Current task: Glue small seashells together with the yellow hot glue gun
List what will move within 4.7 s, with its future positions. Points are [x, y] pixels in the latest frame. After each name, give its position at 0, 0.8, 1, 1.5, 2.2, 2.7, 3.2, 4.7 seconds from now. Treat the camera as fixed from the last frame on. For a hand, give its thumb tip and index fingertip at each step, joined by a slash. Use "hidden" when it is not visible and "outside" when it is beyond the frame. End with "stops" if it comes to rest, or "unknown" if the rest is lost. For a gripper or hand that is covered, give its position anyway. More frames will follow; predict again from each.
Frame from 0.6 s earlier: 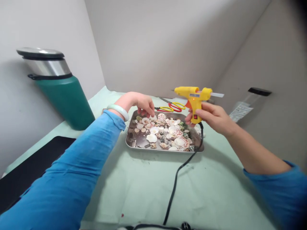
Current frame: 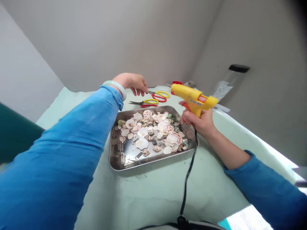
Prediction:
yellow hot glue gun: [194, 100] [187, 106] [202, 106] [189, 93] [207, 101] [176, 102] [186, 100] [165, 119]
left hand: [149, 94]/[149, 96] [139, 140]/[140, 139] [137, 138]/[139, 139] [138, 138]/[138, 137] [138, 137]/[141, 140] [141, 126]/[138, 128] [140, 119]/[135, 126] [141, 141]/[141, 140]
right hand: [184, 113]/[182, 108] [178, 123]/[174, 118] [184, 118]/[182, 113] [175, 113]/[171, 109] [186, 115]/[185, 112] [168, 120]/[165, 122] [175, 118]/[169, 116] [157, 132]/[154, 128]

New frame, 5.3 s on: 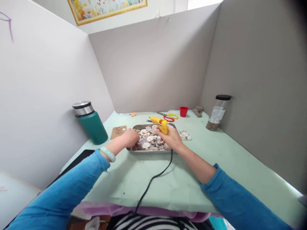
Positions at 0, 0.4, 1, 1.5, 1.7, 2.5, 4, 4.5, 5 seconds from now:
left hand: [133, 142]/[135, 145] [136, 140]/[136, 140] [137, 141]/[136, 138] [135, 143]/[136, 141] [135, 146]/[137, 145] [139, 144]/[141, 142] [138, 144]/[138, 145] stops

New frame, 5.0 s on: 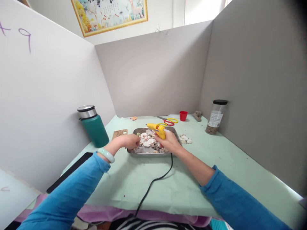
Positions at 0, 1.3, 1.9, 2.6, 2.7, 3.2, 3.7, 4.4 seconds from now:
yellow hot glue gun: [158, 129] [165, 124] [168, 123] [169, 124] [169, 123] [165, 130] stops
thin white stick: hidden [154, 131] [155, 133] [152, 132] [151, 131] [147, 129] stops
left hand: [134, 148]/[137, 148] [155, 133]/[156, 131] [155, 135]/[155, 133] [152, 135]/[153, 134] [151, 133]/[151, 133] [147, 130]/[147, 130] stops
right hand: [156, 137]/[156, 137] [157, 133]/[158, 130] [159, 131]/[160, 129] [162, 128]/[161, 128] [163, 129]/[161, 129] [161, 138]/[159, 137] stops

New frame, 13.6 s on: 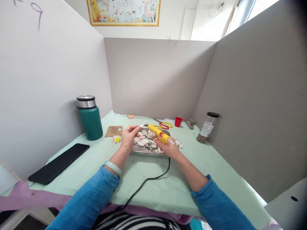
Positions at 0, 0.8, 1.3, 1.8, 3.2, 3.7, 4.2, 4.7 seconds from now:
yellow hot glue gun: [160, 134] [157, 135] [156, 136] [156, 136] [159, 138] [158, 147] [155, 148] [155, 148]
white scallop shell: [141, 143] [141, 143] [141, 143] [141, 143] [141, 143] [141, 143] [143, 139] [146, 134]
left hand: [142, 127]/[139, 127] [143, 128]/[141, 128] [144, 128]/[141, 128] [144, 128]/[141, 128] [141, 127]/[139, 128] [140, 127]/[138, 128] [136, 125]/[134, 126] [140, 127]/[139, 127]
right hand: [155, 140]/[154, 138] [154, 141]/[153, 139] [153, 142]/[153, 141] [153, 142]/[153, 141] [158, 143]/[160, 141] [157, 142]/[158, 141] [142, 144]/[142, 143] [149, 132]/[149, 135]

